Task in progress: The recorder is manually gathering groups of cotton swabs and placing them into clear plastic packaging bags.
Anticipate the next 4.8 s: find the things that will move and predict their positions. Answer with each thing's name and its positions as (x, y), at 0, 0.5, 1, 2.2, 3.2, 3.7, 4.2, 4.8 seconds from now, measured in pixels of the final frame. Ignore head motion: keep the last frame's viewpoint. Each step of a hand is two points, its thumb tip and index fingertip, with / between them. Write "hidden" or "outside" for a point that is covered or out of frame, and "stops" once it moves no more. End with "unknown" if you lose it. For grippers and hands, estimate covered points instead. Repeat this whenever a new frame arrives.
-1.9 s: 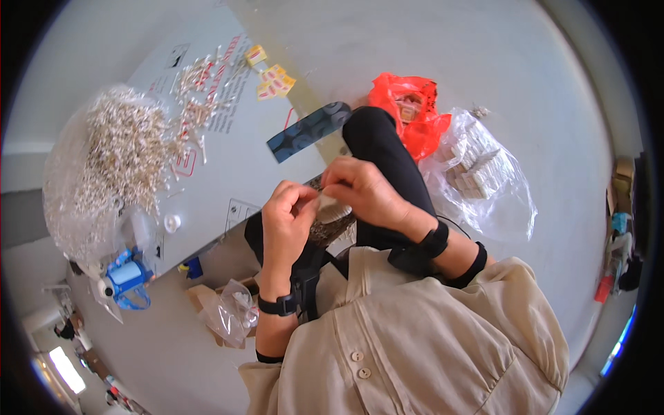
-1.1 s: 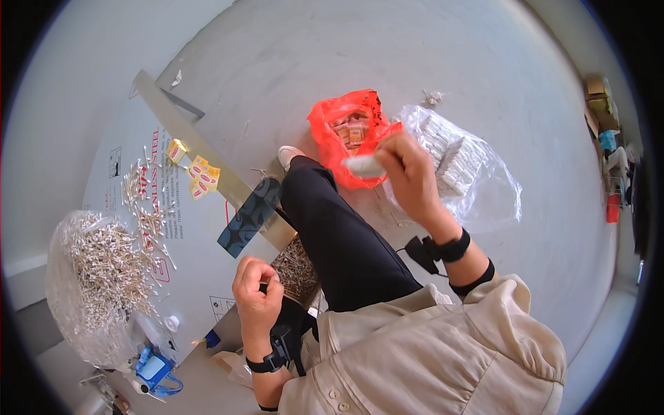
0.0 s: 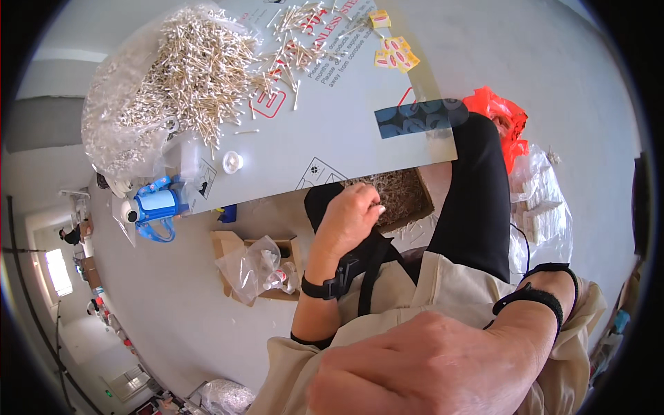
small empty clear plastic bag: hidden hidden hidden (334, 188) (386, 183) (409, 159) (431, 136) (451, 125)
left hand: (382, 210)/(374, 206) (312, 186)/(310, 186) (195, 181)/(193, 180) (276, 172)/(270, 173) (374, 172)/(374, 169) (396, 167)/(392, 173) (432, 147)/(424, 153) (435, 135)/(440, 133)
right hand: outside/(389, 413) (291, 396)/(291, 368) (365, 175)/(368, 163) (340, 179)/(345, 185) (390, 170)/(393, 176) (410, 155)/(415, 156) (431, 139)/(434, 152) (445, 149)/(448, 150)

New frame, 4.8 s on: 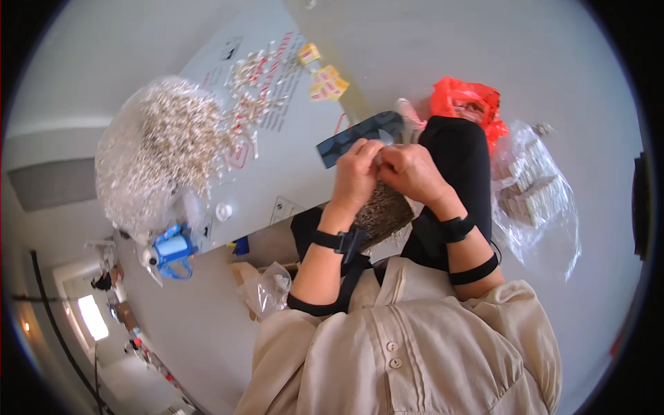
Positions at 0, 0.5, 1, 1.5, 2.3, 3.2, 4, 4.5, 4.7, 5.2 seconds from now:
small empty clear plastic bag: (385, 140) (403, 95) (406, 109) (402, 112) (383, 125) stops
left hand: (372, 154)/(374, 151) (390, 100)/(389, 97) (387, 107)/(391, 103) (376, 113)/(385, 106) (358, 118)/(358, 118) (370, 128)/(370, 132) (371, 135)/(366, 139) (367, 138)/(365, 136) (376, 141)/(370, 142) (374, 139)/(367, 136)
right hand: (383, 165)/(388, 164) (411, 107)/(407, 113) (404, 117)/(403, 123) (399, 124)/(397, 130) (367, 148)/(376, 150) (387, 134)/(395, 143) stops

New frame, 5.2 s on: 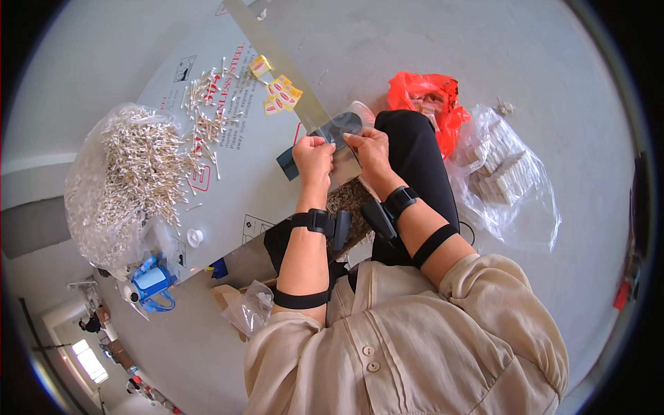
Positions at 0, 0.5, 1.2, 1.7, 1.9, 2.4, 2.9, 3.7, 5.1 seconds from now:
left hand: (334, 144)/(327, 142) (332, 145)/(329, 153) (325, 146)/(327, 148) (338, 146)/(340, 145) (335, 148)/(332, 151) (323, 153)/(321, 160) (328, 159)/(320, 134) (312, 180)/(291, 158) (297, 209)/(293, 201)
right hand: (343, 135)/(354, 144) (347, 133)/(356, 142) (345, 131)/(353, 142) (346, 130)/(355, 140) (344, 131)/(352, 141) (341, 136)/(349, 146) (342, 138)/(353, 145) (370, 115)/(380, 98) (343, 133)/(348, 127)

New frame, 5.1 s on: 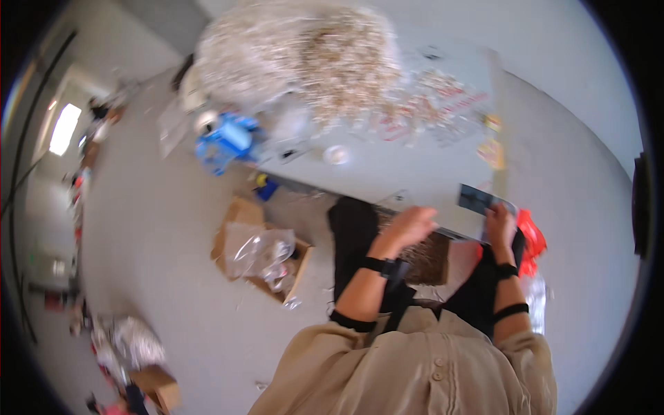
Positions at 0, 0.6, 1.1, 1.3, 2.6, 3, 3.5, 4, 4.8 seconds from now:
bunch of wooden cotton swabs: hidden hidden (385, 116) (387, 126) (457, 178) stops
left hand: (433, 226)/(433, 218) (402, 117)/(380, 120) (380, 125)/(373, 126) (381, 138)/(375, 140) (436, 186)/(438, 178) (437, 180)/(438, 175) (438, 169)/(434, 163) (443, 157)/(438, 159) (425, 190)/(422, 180)
right hand: (489, 213)/(494, 212) (473, 218)/(477, 220) unknown

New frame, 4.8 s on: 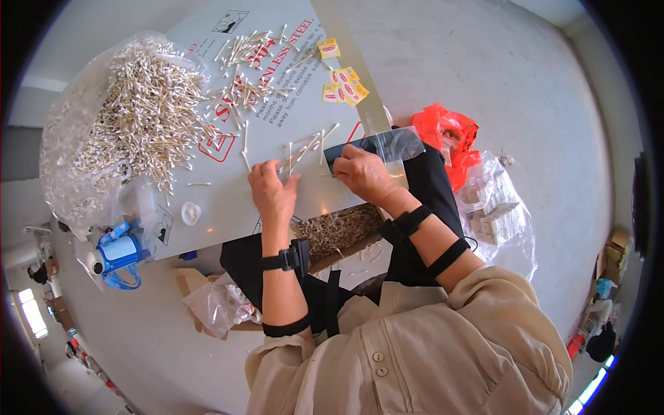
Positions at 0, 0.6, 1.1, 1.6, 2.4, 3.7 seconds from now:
bunch of wooden cotton swabs: (308, 147) (306, 156) (324, 154) (327, 155) (337, 157) (326, 164)
left hand: (293, 177)/(283, 171) (276, 177)/(274, 174) (308, 162)/(304, 152) (315, 166)/(313, 151) (317, 159)/(318, 147) (305, 156)/(293, 140)
right hand: (342, 171)/(345, 169) (334, 145)/(337, 142) (341, 166)/(340, 154) (343, 182)/(346, 175) (346, 167)/(350, 148) (340, 142)/(334, 132)

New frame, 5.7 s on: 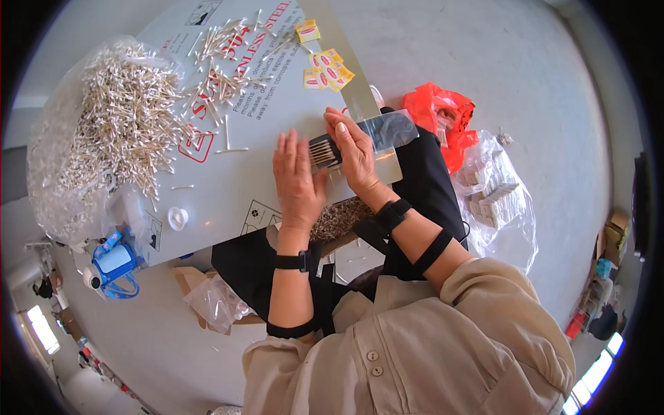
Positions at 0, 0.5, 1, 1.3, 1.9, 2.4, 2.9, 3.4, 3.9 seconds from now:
few wooden cotton swabs: (229, 142) (229, 142) (229, 142) (232, 144) (232, 153) (304, 142) hidden hidden hidden
few wooden cotton swabs: hidden hidden hidden hidden hidden hidden (211, 110) (272, 129) (271, 137)
left hand: (326, 168)/(302, 135) (340, 178)/(313, 143) (297, 154)/(278, 133) (250, 150)/(236, 140) (230, 159)/(227, 155) (295, 138)/(294, 136) (213, 121)/(206, 123) (270, 134)/(264, 130) (411, 230)/(407, 222)
right hand: (339, 123)/(325, 115) (340, 126)/(326, 117) (332, 130)/(322, 122) (353, 114)/(339, 113) (349, 117)/(336, 124) (346, 122)/(336, 118) (338, 134)/(335, 134) (333, 124)/(333, 130) (332, 109)/(330, 116)

